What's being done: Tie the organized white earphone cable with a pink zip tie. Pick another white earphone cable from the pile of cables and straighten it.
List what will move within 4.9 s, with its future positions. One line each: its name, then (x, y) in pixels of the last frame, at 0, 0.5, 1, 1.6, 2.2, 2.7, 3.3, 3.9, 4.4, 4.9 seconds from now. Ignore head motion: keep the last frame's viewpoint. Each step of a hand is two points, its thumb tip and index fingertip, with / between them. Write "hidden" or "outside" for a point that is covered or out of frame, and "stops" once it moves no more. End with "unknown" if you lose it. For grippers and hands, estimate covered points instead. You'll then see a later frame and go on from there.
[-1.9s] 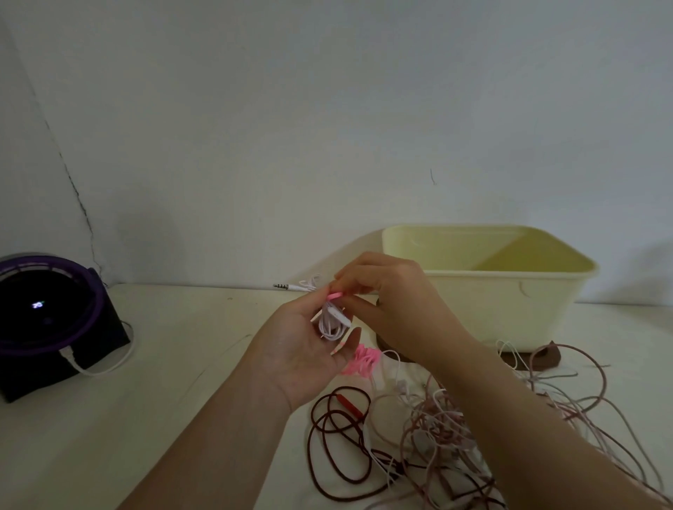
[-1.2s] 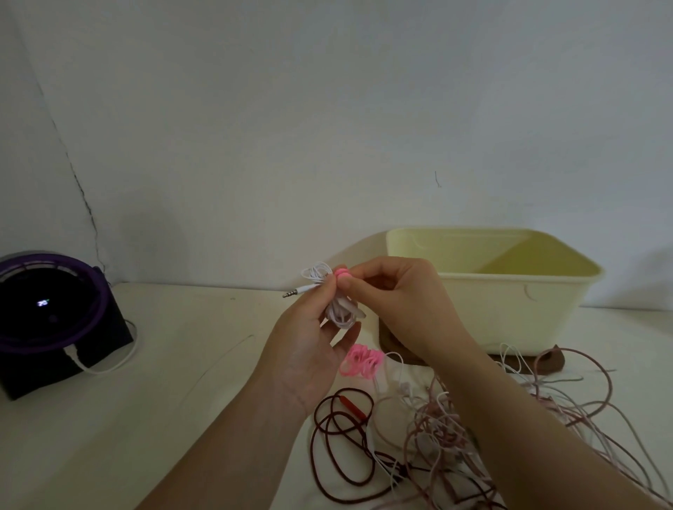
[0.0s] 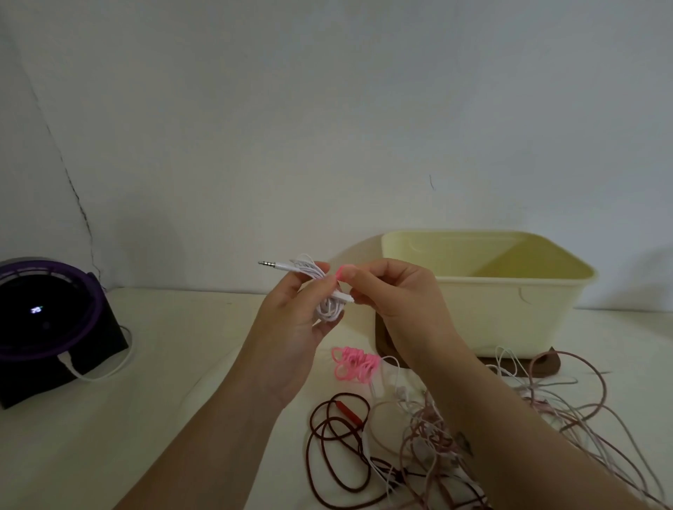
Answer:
coiled white earphone cable: (322, 290) (330, 283) (332, 282) (354, 291) (453, 270) hidden hidden hidden hidden hidden
pink zip tie: (341, 273) (344, 268) (350, 284) (364, 311) (465, 270) hidden hidden hidden hidden hidden
white earphone cable: hidden hidden hidden hidden hidden hidden (485, 426) (492, 240) (503, 99) (495, 89)
tangled pile of earphone cables: (444, 447) (444, 447) (444, 447) (444, 447) (444, 447) (444, 447) (476, 451) (513, 471) (513, 471) (510, 442)
left hand: (338, 273)/(340, 270) (337, 276)/(351, 261) (333, 278)/(345, 267) (368, 294)/(363, 288) (428, 299)/(427, 257) (486, 396)/(490, 385) (469, 447)/(477, 425) (498, 216)/(456, 164) (376, 134)/(405, 185) outside
right hand: (339, 271)/(346, 281) (343, 269)/(347, 271) (350, 269)/(341, 277) (347, 286)/(347, 276) (468, 260)/(459, 262) (493, 360)/(483, 362) (499, 394)/(551, 415) (501, 140)/(484, 182) outside (458, 296)/(453, 328)

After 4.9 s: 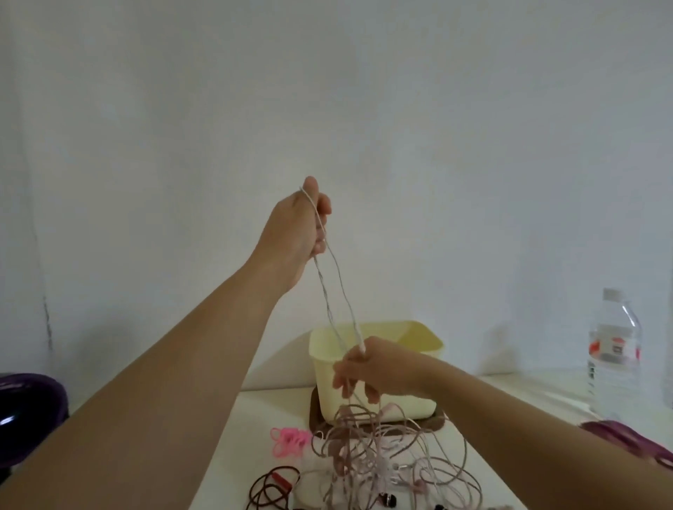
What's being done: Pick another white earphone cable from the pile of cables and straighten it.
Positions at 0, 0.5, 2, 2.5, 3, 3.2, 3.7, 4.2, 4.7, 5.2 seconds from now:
white earphone cable: (328, 263) (338, 264) (366, 303) (294, 256) (281, 347) (287, 357) (318, 348) (301, 320) (380, 362) (389, 428)
tangled pile of earphone cables: (373, 457) (403, 382) (436, 476) (436, 476) (436, 476) (436, 476) (429, 467) (389, 365) (386, 453) (393, 464)
left hand: (311, 175)/(328, 212) (293, 203)/(307, 241) (278, 304)/(303, 310) (218, 297)/(237, 295) (208, 309)/(208, 308) (194, 312)/(200, 307) (220, 314)/(223, 309) (250, 273)/(264, 272) (391, 398)/(394, 382) (381, 433)/(391, 416)
right hand: (336, 364)/(337, 386) (389, 289)/(392, 310) (412, 286)/(397, 294) (329, 226)/(324, 231) (329, 367)/(322, 364) (375, 395)/(362, 389) (394, 294)/(400, 327) (388, 202)/(375, 224) (374, 333)/(379, 342) (395, 436)/(417, 449)

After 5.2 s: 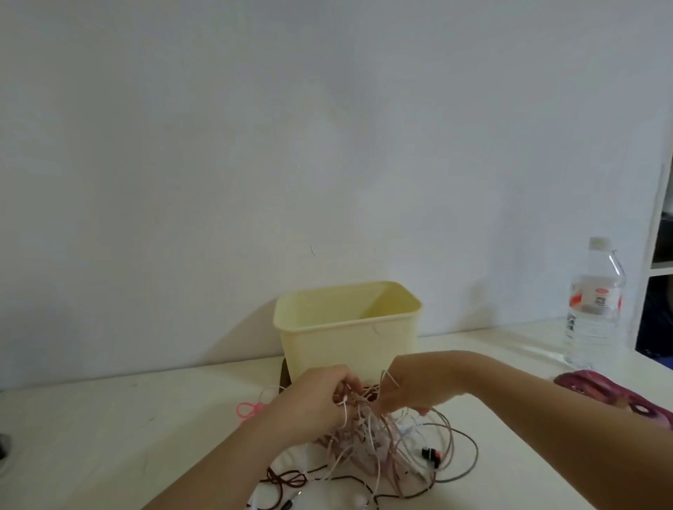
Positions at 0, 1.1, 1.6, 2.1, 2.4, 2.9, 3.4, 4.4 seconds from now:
white earphone cable: (363, 400) (370, 309) (395, 282) (400, 299) (392, 331) (432, 373) (436, 399) (393, 350)
tangled pile of earphone cables: (368, 433) (363, 401) (358, 375) (381, 408) (386, 432) (392, 437) (386, 417) (386, 395)
left hand: (354, 405)/(365, 386) (345, 358)/(339, 369) (321, 350)/(327, 369) (335, 383)/(351, 355) (359, 386)/(370, 351) (381, 394)/(382, 387) (373, 377)/(376, 363) (372, 346)/(376, 339)
right hand: (369, 409)/(393, 420) (372, 279)/(377, 273) (422, 234)/(413, 228) (376, 218)/(374, 248) (361, 288)/(362, 297) (458, 386)/(444, 381) (392, 361)/(391, 368) (401, 308)/(391, 321)

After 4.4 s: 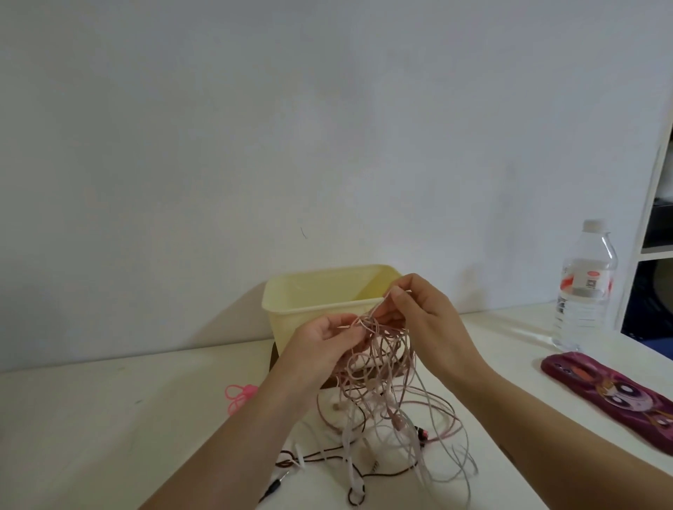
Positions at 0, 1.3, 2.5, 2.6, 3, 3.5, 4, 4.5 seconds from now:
white earphone cable: (384, 331) (358, 305) (350, 333) (350, 333) (336, 329) (362, 314) (384, 278) (370, 320)
tangled pile of earphone cables: (376, 376) (357, 349) (350, 376) (352, 380) (349, 388) (357, 398) (354, 402) (352, 425)
left hand: (363, 328)/(366, 321) (351, 314)/(356, 284) (341, 320)/(345, 311) (331, 313)/(337, 302) (304, 328)/(315, 319) (371, 326)/(368, 293) (350, 331)/(365, 337) (407, 370)/(405, 355)
right hand: (392, 289)/(382, 302) (360, 287)/(363, 284) (341, 341)/(346, 346) (365, 351)/(367, 354) (367, 341)/(361, 350) (362, 301)/(352, 301) (409, 248)/(403, 236) (370, 275)/(353, 279)

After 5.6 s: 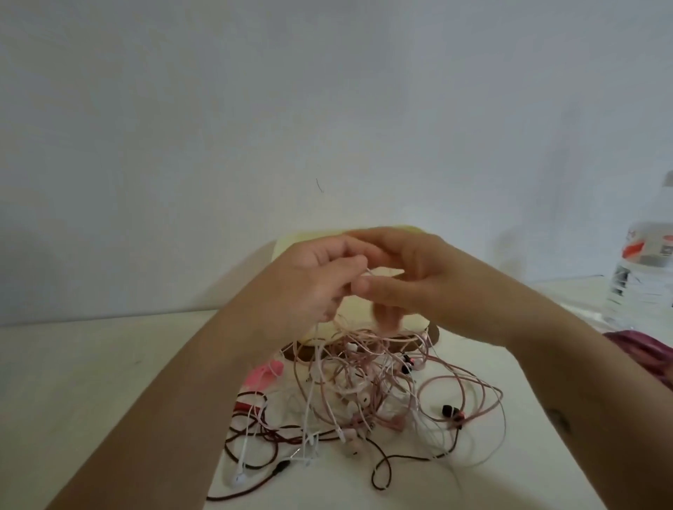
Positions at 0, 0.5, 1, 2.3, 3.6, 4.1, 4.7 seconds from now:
white earphone cable: (363, 276) (328, 252) (357, 264) (365, 267) (354, 264) (342, 221) (364, 253)
left hand: (362, 255)/(390, 263) (286, 220)/(311, 210) (349, 259)/(359, 257) (356, 258)/(360, 262) (368, 344)/(390, 254) (289, 192)/(306, 224) (350, 242)/(372, 264)
right hand: (346, 290)/(326, 255) (404, 279)/(390, 254) (374, 247)/(367, 265) (372, 269)/(357, 292) (351, 258)/(340, 284) (391, 231)/(386, 271) (358, 285)/(344, 210)

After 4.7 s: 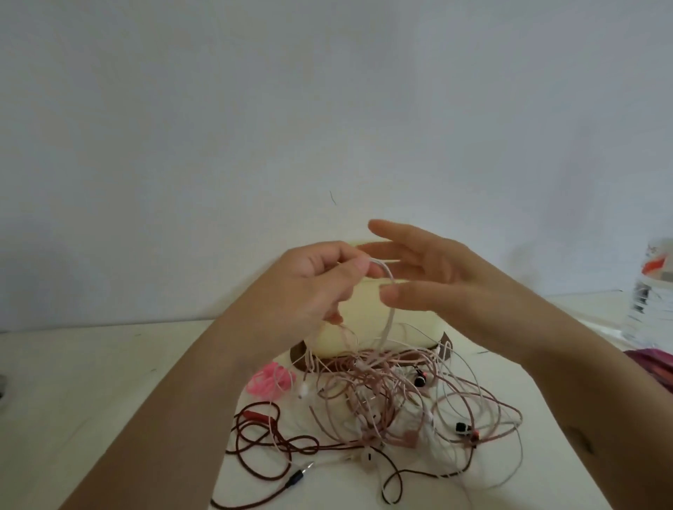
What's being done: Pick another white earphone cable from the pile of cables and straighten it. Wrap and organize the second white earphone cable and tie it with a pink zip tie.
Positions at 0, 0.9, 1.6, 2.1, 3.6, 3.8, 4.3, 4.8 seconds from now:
white earphone cable: (381, 268) (341, 284) (393, 289) (325, 286) (329, 285) (351, 299) (374, 302) (386, 307)
left hand: (367, 257)/(388, 279) (348, 240)/(376, 254) (397, 256)/(431, 281) (319, 239)/(336, 228) (312, 236)/(350, 242) (353, 261)/(385, 282) (375, 262)/(412, 292) (390, 275)/(430, 296)
right hand: (375, 300)/(360, 225) (409, 250)/(395, 245) (439, 232)/(427, 252) (348, 328)/(341, 358) (352, 341)/(356, 366) (366, 297)/(375, 337) (393, 243)/(392, 285) (391, 244)/(399, 286)

